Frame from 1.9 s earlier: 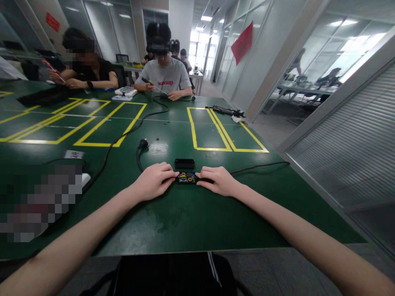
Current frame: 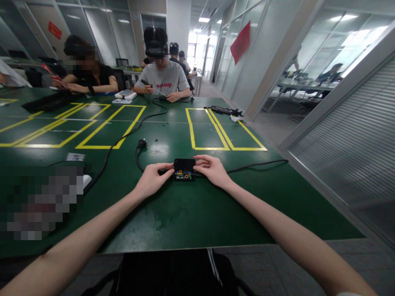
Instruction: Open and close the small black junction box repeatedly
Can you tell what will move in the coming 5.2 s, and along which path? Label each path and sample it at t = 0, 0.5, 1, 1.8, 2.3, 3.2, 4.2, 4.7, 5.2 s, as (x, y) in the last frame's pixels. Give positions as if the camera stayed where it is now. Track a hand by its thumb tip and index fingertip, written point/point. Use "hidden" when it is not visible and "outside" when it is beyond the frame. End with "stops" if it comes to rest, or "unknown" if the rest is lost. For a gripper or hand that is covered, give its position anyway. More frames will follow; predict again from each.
black junction box lid: (185, 164) (184, 166) (184, 167) (185, 170) (185, 176) (187, 179) stops
black junction box base: (183, 178) (183, 178) (183, 178) (183, 178) (185, 181) (186, 184) (186, 184) (191, 185) (189, 183)
left hand: (174, 170)/(177, 165) (172, 167)/(175, 167) (170, 168)/(174, 168) (172, 169)/(177, 167) (177, 184)/(181, 170) (182, 186)/(183, 177) (184, 186)/(186, 177) (180, 183)/(192, 177) (184, 185)/(184, 176)
right hand: (192, 168)/(191, 159) (192, 170)/(190, 166) (193, 171)/(190, 168) (194, 171)/(190, 169) (198, 177)/(192, 176) (190, 187)/(186, 179) (184, 189)/(186, 179) (190, 179)/(190, 182) (189, 188)/(190, 179)

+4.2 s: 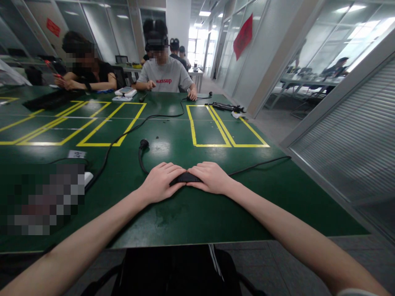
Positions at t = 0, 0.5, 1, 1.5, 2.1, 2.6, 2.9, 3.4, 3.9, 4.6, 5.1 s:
black junction box lid: (188, 177) (192, 178) (191, 176) (189, 176) (188, 177) (191, 180) (191, 179) (190, 174) (246, 134) (273, 133) (258, 145)
black junction box base: (188, 181) (192, 182) (191, 180) (189, 180) (188, 181) (191, 184) (191, 184) (190, 179) (246, 136) (273, 136) (257, 147)
left hand: (185, 183)/(187, 174) (182, 180)/(193, 174) (186, 182)/(185, 173) (186, 181)/(184, 175) (186, 184)/(184, 175) (181, 179)/(195, 169) (183, 182)/(191, 169) (187, 181)/(187, 169) (183, 180)/(183, 176) stops
right hand: (185, 186)/(187, 176) (191, 176)/(191, 179) (190, 185)/(191, 176) (189, 184)/(194, 180) (189, 182)/(189, 178) (190, 173)/(188, 177) (191, 171)/(190, 171) (190, 179)/(187, 173) (245, 132)/(242, 135) (269, 135)/(271, 133) (251, 149)/(258, 144)

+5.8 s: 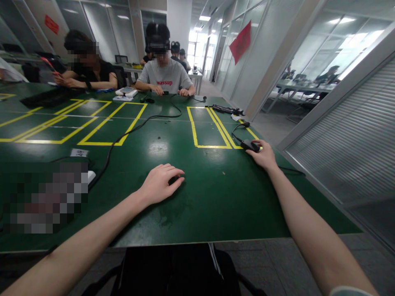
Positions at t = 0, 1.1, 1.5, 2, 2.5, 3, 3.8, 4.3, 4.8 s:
black junction box lid: (252, 146) (257, 143) (259, 145) (255, 147) (254, 146) (253, 146) (251, 147) (241, 148) (179, 188)
black junction box base: (251, 149) (249, 152) (249, 152) (249, 153) (249, 151) (248, 150) (246, 152) (236, 152) (193, 208)
circuit board with black power cord: hidden (249, 149) (249, 149) (249, 149) (251, 148) (250, 148) (259, 143) (246, 148) (196, 190)
left hand: (183, 178)/(184, 177) (182, 179)/(183, 180) (183, 179)/(183, 180) (183, 179)/(183, 180) (183, 179)/(183, 181) (183, 179)/(183, 182) (183, 180)/(183, 182) (183, 180)/(183, 182) (192, 194)/(189, 184)
right hand: (246, 151)/(250, 143) (251, 143)/(255, 144) (258, 147)/(257, 148) (252, 146)/(258, 145) (244, 148)/(249, 147) (243, 151)/(247, 149) (253, 143)/(253, 143) (238, 151)/(243, 147) (194, 199)/(187, 190)

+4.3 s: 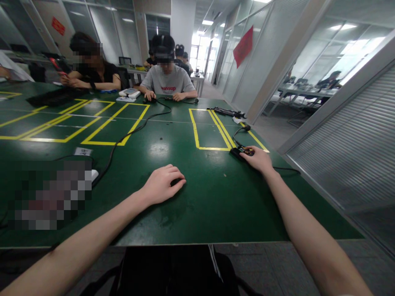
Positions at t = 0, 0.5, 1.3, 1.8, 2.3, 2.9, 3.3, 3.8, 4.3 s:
black junction box lid: (243, 150) (181, 187) (189, 167) (192, 164) stops
black junction box base: (238, 155) (194, 209) (194, 192) (195, 185) stops
circuit board with black power cord: (248, 151) (197, 192) (194, 180) (195, 174) stops
left hand: (184, 181)/(184, 183) (193, 195)/(190, 185) (186, 185)/(187, 169) (184, 178)/(188, 171) (183, 176)/(185, 175) (179, 170)/(183, 170) stops
right hand: (239, 153)/(244, 150) (194, 201)/(188, 191) (193, 185)/(188, 176) (194, 179)/(190, 164) (195, 180)/(194, 171) (195, 176)/(190, 166) (195, 176)/(190, 166) (194, 176)/(189, 165) (206, 171)/(202, 173)

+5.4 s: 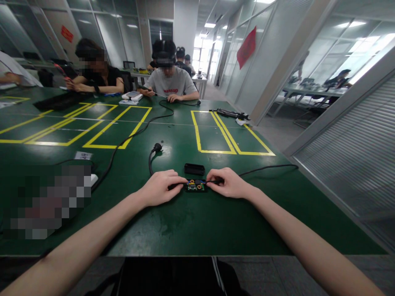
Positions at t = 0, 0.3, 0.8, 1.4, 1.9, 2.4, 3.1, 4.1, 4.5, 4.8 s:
left hand: (182, 185)/(188, 184) (185, 185)/(187, 186) (182, 180)/(182, 184) (182, 178)/(181, 182) (182, 177)/(183, 180) (182, 178)/(182, 170) (182, 178)/(184, 163) (182, 178)/(186, 168) (182, 178)/(186, 171) (180, 179)/(185, 175)
right hand: (208, 185)/(210, 186) (206, 184)/(212, 189) (203, 178)/(206, 183) (202, 177)/(206, 181) (202, 173)/(201, 167) (201, 173)/(203, 166) (200, 172)/(202, 167) (201, 174)/(201, 170) (201, 178)/(200, 173) (201, 183)/(201, 178)

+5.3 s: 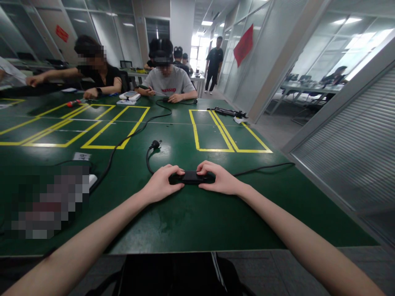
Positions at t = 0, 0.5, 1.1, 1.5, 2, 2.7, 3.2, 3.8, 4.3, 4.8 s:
black junction box lid: (193, 176) (192, 176) (193, 176) (196, 175) (201, 175) (208, 174) (211, 174) (196, 176) (197, 180) (197, 180)
black junction box base: (193, 182) (192, 182) (193, 181) (195, 180) hidden hidden (211, 177) (196, 181) (197, 185) (197, 185)
left hand: (182, 185)/(182, 178) (186, 182)/(184, 179) (195, 165)/(193, 169) (201, 164)/(200, 167) (201, 163)/(201, 164) (205, 160)/(202, 163) (213, 158)/(209, 160) (196, 178)/(182, 179) (198, 188)/(183, 184) (195, 180)/(183, 181)
right hand: (200, 187)/(202, 180) (195, 183)/(199, 179) (196, 175)/(200, 178) (195, 176)/(207, 176) (196, 178)/(209, 178) (200, 180)/(212, 179) (198, 181)/(201, 176) (197, 186)/(196, 177) (197, 189)/(193, 177) (196, 191)/(186, 175)

